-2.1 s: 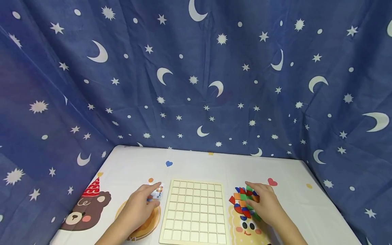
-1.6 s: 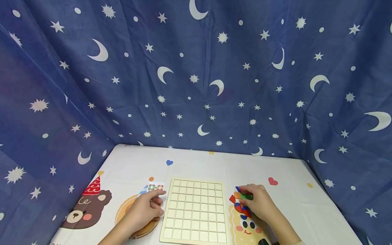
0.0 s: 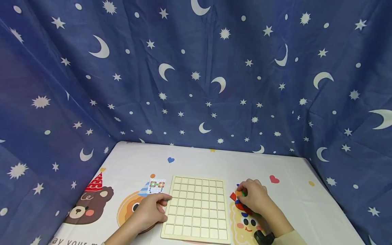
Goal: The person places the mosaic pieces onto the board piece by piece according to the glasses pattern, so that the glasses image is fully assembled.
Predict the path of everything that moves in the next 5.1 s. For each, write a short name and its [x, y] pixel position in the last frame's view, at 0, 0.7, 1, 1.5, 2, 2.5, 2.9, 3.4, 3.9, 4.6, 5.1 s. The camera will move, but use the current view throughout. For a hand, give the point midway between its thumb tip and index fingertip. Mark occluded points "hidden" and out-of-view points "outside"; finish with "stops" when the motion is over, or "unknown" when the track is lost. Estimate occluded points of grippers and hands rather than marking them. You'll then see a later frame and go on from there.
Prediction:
orange square tile: [238, 194] [232, 188] [225, 187] [214, 189] stops
right hand: [236, 195] [231, 189] [223, 189] [213, 190] [212, 190] [212, 190] [213, 190] [233, 190] [254, 194] [263, 196] [261, 196]

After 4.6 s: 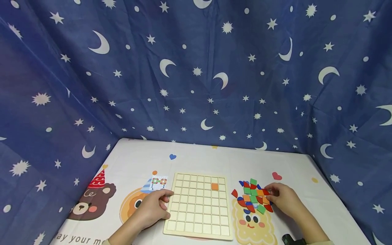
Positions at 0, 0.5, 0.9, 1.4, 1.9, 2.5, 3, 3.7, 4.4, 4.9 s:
red quarter-circle tile: [266, 192] [265, 192] [266, 193] [261, 191] [243, 184] [223, 185] stops
right hand: [265, 193] [264, 193] [265, 193] [261, 189] [243, 185] [223, 184] [220, 186] [224, 187] [244, 193] [245, 198]

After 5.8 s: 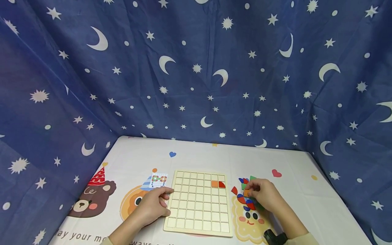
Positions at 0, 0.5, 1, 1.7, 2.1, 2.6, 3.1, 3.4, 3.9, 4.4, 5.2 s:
orange square tile: [247, 193] [236, 191] [226, 191] [222, 191] stops
right hand: [246, 192] [237, 189] [226, 189] [221, 190] [222, 192] [223, 192] [225, 191] [236, 188] [252, 184] stops

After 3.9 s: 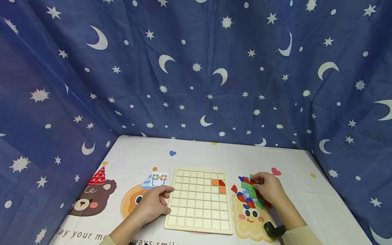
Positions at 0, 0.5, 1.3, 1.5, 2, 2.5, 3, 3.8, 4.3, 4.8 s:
red quarter-circle tile: [252, 182] [252, 182] [252, 182] [252, 182] [251, 184] [229, 194] [223, 198] stops
right hand: [251, 183] [251, 182] [251, 182] [252, 183] [251, 183] [230, 191] [223, 196] [222, 197] [240, 193] [259, 189]

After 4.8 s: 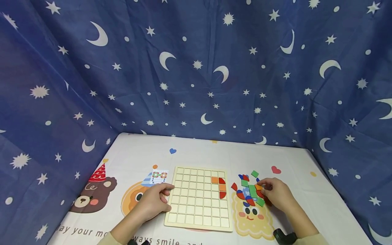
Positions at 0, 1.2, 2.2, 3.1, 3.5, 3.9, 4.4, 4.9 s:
orange square tile: [259, 187] [235, 187] [215, 194] stops
right hand: [259, 188] [236, 186] [214, 193] [227, 192] [253, 193] [259, 196] [263, 197] [262, 197]

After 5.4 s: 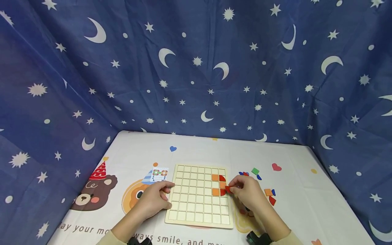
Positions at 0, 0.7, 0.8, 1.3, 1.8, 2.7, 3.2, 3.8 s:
red quarter-circle tile: [228, 189] [208, 191] stops
right hand: [230, 188] [209, 189] [208, 190] [207, 193] [208, 191] [249, 191] [268, 192] [266, 193]

